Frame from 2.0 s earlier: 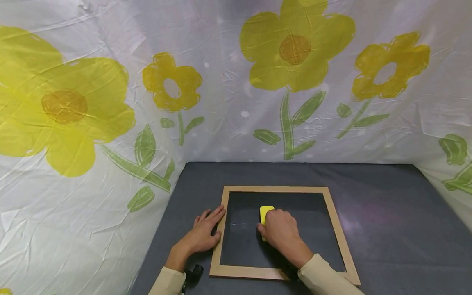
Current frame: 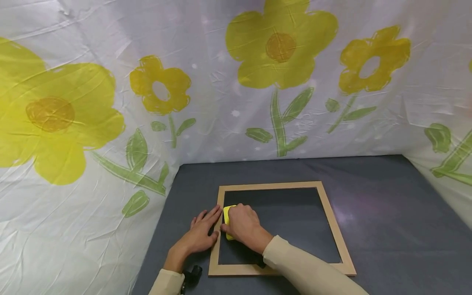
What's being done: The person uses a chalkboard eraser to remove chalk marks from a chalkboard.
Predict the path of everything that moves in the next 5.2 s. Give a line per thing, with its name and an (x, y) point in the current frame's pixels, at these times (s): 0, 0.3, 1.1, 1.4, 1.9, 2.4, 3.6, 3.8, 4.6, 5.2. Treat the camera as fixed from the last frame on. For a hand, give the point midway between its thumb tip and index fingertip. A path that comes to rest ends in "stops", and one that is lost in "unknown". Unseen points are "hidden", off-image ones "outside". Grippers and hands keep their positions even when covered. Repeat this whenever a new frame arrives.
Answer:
yellow chalkboard eraser: (232, 223) (233, 222) (250, 221) (256, 220) (270, 220) (287, 219) (320, 219) (320, 218) (301, 218) (274, 218)
right hand: (223, 222) (226, 223) (244, 221) (250, 221) (265, 220) (282, 220) (314, 222) (313, 223) (293, 221) (267, 219)

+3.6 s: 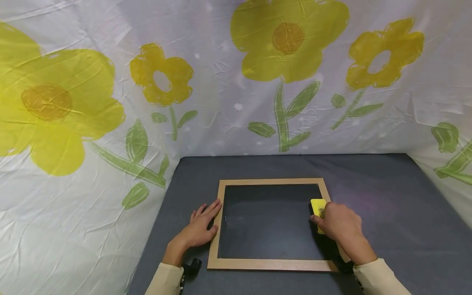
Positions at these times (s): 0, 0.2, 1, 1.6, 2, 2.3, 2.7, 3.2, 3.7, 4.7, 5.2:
yellow chalkboard eraser: (322, 216) (321, 216) (302, 215) (275, 215) (262, 214) (253, 214) (242, 211) (239, 214) (240, 226) (266, 204) (346, 188)
right hand: (315, 220) (314, 220) (294, 218) (268, 215) (255, 216) (246, 215) (238, 210) (231, 212) (230, 226) (260, 204) (341, 183)

